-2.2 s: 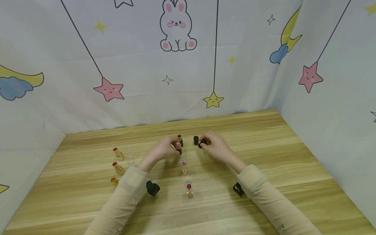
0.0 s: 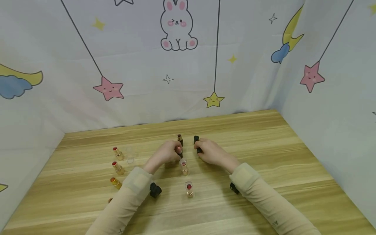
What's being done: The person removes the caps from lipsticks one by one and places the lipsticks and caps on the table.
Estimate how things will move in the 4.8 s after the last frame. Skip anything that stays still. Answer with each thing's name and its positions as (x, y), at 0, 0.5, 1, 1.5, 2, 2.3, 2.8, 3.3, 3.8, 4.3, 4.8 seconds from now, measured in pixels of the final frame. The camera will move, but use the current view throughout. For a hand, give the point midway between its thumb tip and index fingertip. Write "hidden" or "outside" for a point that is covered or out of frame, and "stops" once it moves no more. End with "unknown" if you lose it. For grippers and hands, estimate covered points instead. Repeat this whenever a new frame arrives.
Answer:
red lipstick in gold tube: (184, 168) (184, 168) (184, 168) (184, 168) (182, 164) (182, 165) (182, 165) (183, 164) (185, 160) stops
clear lipstick cap: (183, 163) (183, 163) (183, 163) (183, 163) (180, 160) (181, 161) (182, 161) (187, 160) (190, 159) stops
left hand: (177, 155) (174, 152) (168, 153) (180, 165) (182, 168) (181, 170) (181, 172) (181, 168) (179, 163) stops
right hand: (193, 151) (193, 150) (189, 149) (180, 158) (176, 161) (176, 161) (176, 162) (183, 157) (190, 157) stops

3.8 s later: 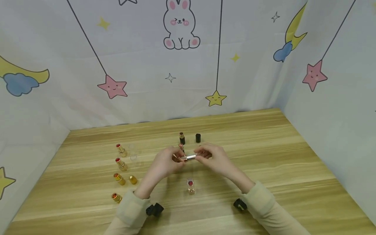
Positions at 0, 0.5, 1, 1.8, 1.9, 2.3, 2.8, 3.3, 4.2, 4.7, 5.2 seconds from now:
red lipstick in gold tube: (187, 158) (185, 159) (185, 159) (184, 159) (185, 159) (184, 159) (183, 158) (181, 162) stops
clear lipstick cap: (192, 157) (192, 157) (192, 157) (193, 158) (194, 158) (199, 155) (206, 155) (205, 160) stops
left hand: (181, 160) (181, 160) (182, 160) (180, 161) (180, 161) (179, 161) (180, 163) (180, 166) (181, 166) (180, 166) (172, 165)
right hand: (191, 154) (192, 154) (193, 155) (194, 155) (194, 155) (198, 153) (201, 153) (199, 156) (198, 158) stops

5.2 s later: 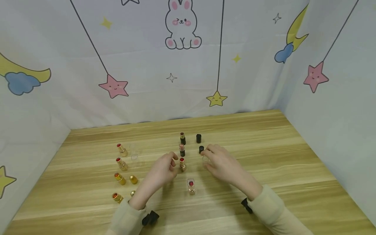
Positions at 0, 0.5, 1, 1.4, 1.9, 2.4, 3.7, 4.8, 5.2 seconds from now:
clear lipstick cap: (191, 183) (191, 183) (191, 183) (191, 182) (191, 183) (194, 181) (199, 182) (202, 181) (204, 181)
left hand: (173, 165) (175, 176) (187, 185) (189, 187) (189, 188) (186, 189) (184, 186) (181, 186) (179, 186)
right hand: (199, 159) (197, 162) (187, 176) (183, 182) (182, 183) (189, 180) (196, 181) (199, 180) (201, 180)

